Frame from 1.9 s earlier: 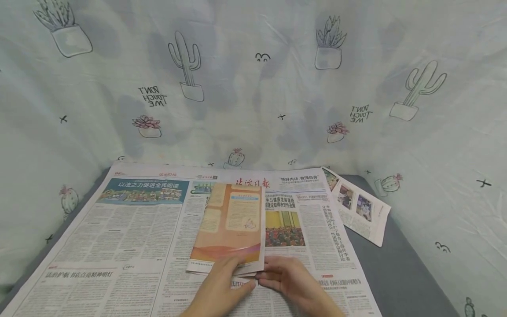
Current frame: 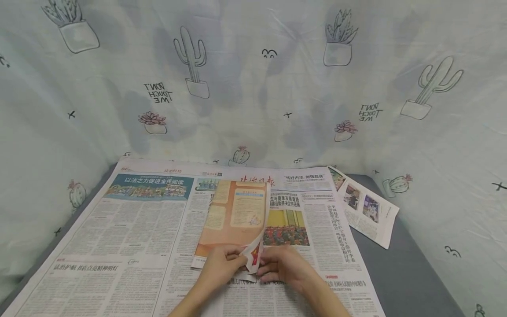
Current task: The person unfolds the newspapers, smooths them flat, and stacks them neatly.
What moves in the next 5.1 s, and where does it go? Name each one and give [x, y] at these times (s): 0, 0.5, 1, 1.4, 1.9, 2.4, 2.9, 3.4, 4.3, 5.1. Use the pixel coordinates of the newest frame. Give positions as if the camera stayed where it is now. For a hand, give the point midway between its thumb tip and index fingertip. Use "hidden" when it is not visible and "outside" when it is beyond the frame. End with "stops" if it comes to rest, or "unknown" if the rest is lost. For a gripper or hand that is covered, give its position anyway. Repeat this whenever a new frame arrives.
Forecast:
newspaper with orange advert page and red masthead: [234, 228] [234, 227] [239, 229] [253, 231] [268, 238] [267, 235] [254, 225] [250, 226] stops
left hand: [245, 258] [245, 254] [242, 248] [241, 246] [234, 240] [210, 228] [186, 231] [175, 242] [176, 237] [176, 252]
right hand: [256, 259] [257, 260] [268, 259] [284, 261] [304, 262] [316, 259] [316, 255] [313, 255] [313, 249] [312, 248]

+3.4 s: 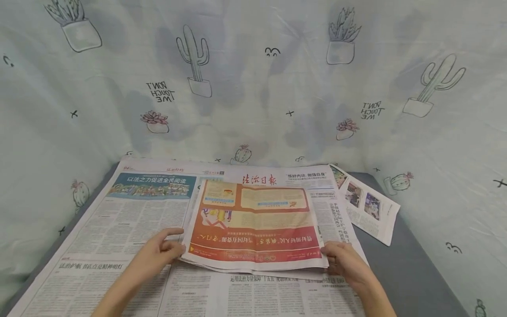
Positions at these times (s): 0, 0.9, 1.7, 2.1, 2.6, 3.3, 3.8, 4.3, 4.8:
newspaper with orange advert page and red masthead: [253, 225] [255, 221] [254, 225] [252, 227] [253, 228] [251, 229] [250, 231] [249, 234] [249, 236]
left hand: [180, 241] [180, 236] [181, 250] [179, 254] [182, 262] [180, 248] [178, 247] [173, 246] [173, 246]

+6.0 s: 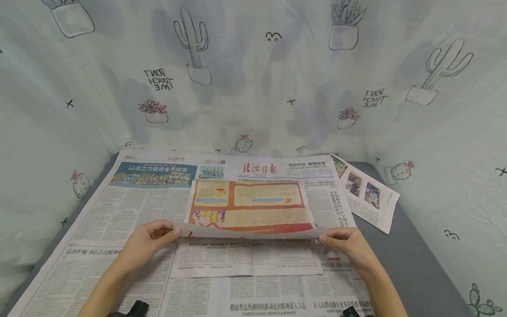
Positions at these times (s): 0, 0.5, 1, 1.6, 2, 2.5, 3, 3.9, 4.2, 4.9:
newspaper with orange advert page and red masthead: [250, 225] [250, 226] [253, 230] [255, 240] [255, 230] [253, 217] [253, 214] [250, 229] stops
left hand: [176, 234] [175, 233] [171, 220] [170, 194] [183, 186] [192, 184] [192, 190] [185, 213] stops
right hand: [318, 242] [321, 240] [336, 221] [342, 186] [330, 160] [324, 147] [309, 198] [308, 226] stops

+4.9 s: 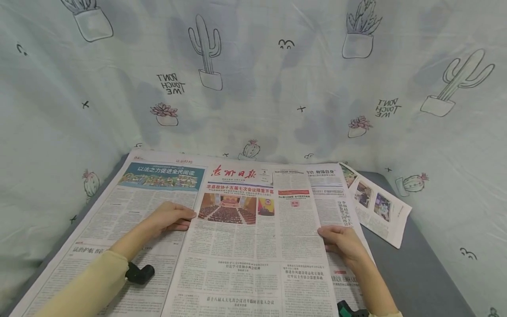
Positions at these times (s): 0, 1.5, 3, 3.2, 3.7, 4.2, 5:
left hand: [191, 215] [298, 234] [303, 237] stops
right hand: [316, 233] [318, 234] [302, 244] stops

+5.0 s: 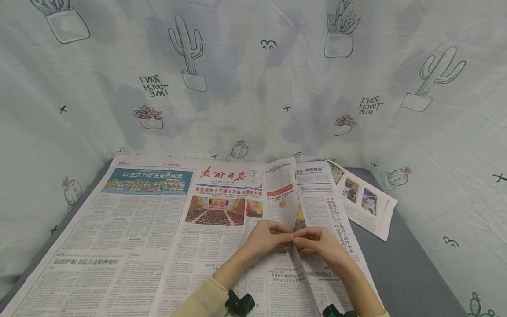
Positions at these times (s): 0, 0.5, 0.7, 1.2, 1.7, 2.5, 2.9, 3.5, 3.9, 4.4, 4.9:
newspaper with orange advert page and red masthead: [242, 235] [241, 235] [241, 235] [241, 235] [241, 235] [241, 235] [242, 235] [246, 235] [256, 235] [250, 235] [242, 235]
left hand: [292, 237] [291, 240] [291, 241] [290, 241] [290, 242] [289, 240] [288, 238] [278, 229] [222, 212] [161, 217] [128, 222]
right hand: [291, 241] [291, 241] [290, 241] [290, 243] [290, 240] [292, 240] [297, 239] [303, 236] [307, 231] [334, 228] [344, 235]

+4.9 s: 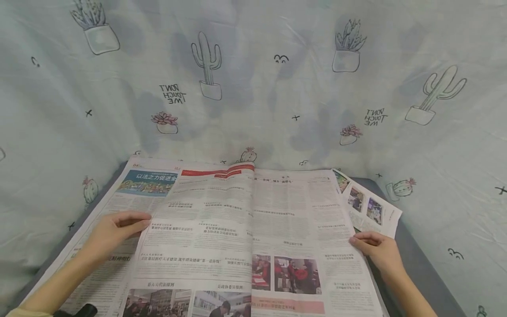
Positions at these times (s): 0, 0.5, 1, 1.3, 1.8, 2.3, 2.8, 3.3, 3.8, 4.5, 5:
newspaper with orange advert page and red masthead: [250, 238] [235, 237] [226, 237] stops
left hand: [144, 220] [107, 220] [85, 225] [85, 225] [85, 223] [104, 220] [190, 235] stops
right hand: [350, 240] [348, 240] [350, 243] [349, 243] [349, 243] [353, 247] [370, 233] [367, 235] [367, 234] [377, 230] [385, 227]

